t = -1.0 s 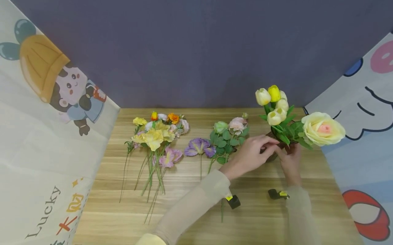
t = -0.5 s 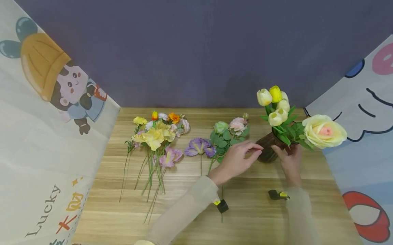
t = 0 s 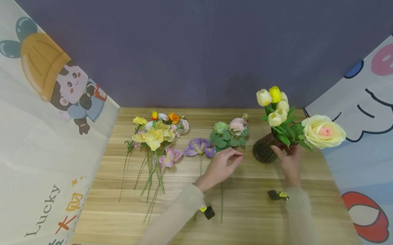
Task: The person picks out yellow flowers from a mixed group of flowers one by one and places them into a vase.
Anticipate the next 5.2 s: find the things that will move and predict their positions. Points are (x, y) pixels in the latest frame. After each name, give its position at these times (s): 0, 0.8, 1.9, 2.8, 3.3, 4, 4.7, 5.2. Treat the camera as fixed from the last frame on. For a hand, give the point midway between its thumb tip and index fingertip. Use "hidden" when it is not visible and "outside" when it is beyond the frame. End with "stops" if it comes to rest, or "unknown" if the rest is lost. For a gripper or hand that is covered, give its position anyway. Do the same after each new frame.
yellow iris flower: (152, 138) (152, 138) (151, 138) (142, 127) (139, 123) (176, 124) (212, 120) (234, 118)
left hand: (246, 158) (200, 160) (153, 151) (148, 139) (153, 136) (190, 140) unknown

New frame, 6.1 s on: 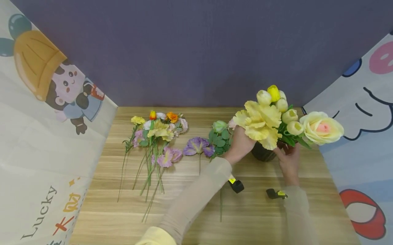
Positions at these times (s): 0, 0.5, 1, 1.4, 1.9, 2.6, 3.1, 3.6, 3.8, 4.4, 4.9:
yellow iris flower: (161, 131) (161, 131) (161, 131) (161, 131) (161, 131) (161, 131) (161, 131) (161, 131) (160, 131) (157, 127) (149, 120)
left hand: (264, 123) (263, 135) (241, 155) (226, 161) (206, 160) (176, 157) (155, 150) (150, 148) (150, 146) (147, 142) (145, 138)

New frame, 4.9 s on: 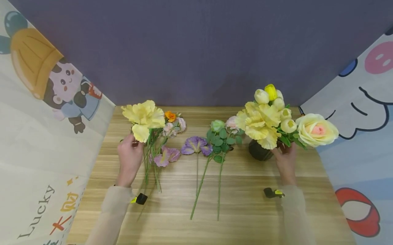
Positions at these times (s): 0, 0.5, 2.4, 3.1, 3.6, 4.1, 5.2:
yellow iris flower: (144, 118) (148, 122) (219, 124) (226, 120) (230, 118) (226, 119) (250, 128)
left hand: (142, 136) (161, 137) (250, 133) unknown

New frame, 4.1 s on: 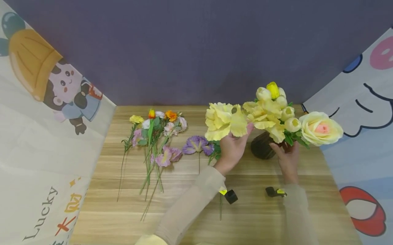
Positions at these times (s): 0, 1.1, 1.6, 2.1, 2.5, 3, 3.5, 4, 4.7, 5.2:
yellow iris flower: (226, 120) (251, 128) (272, 141) (265, 137) stops
yellow-orange tulip: (152, 114) (152, 114) (152, 114) (152, 114) (152, 114) (152, 114) (152, 114) (151, 113) (150, 112) (148, 102)
dark brown glass vase: (265, 146) (269, 152) hidden hidden hidden (265, 155) (266, 155) (266, 155) (264, 147) (263, 146)
left hand: (254, 123) (263, 138) (268, 140) (244, 157) (211, 157) (163, 151) (146, 151) (147, 147) (148, 147) (146, 143)

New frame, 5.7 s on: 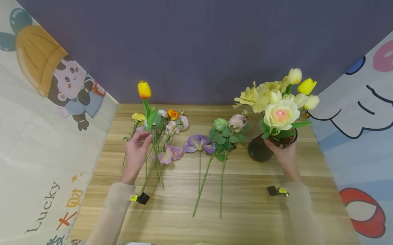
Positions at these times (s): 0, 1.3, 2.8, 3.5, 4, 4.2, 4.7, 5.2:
yellow-orange tulip: (144, 90) (128, 96) (262, 78) (285, 123) stops
left hand: (151, 135) (182, 131) (269, 121) (265, 134) (236, 146) (222, 151) (197, 154) (169, 147)

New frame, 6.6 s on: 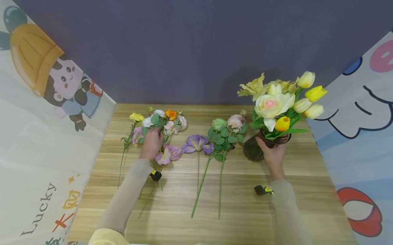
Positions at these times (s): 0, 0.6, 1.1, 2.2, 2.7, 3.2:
orange carnation: (171, 114) (171, 114) (166, 109) (188, 96) (215, 105) (262, 112)
left hand: (163, 132) (162, 132) (159, 129) (194, 122) (229, 119) (268, 123)

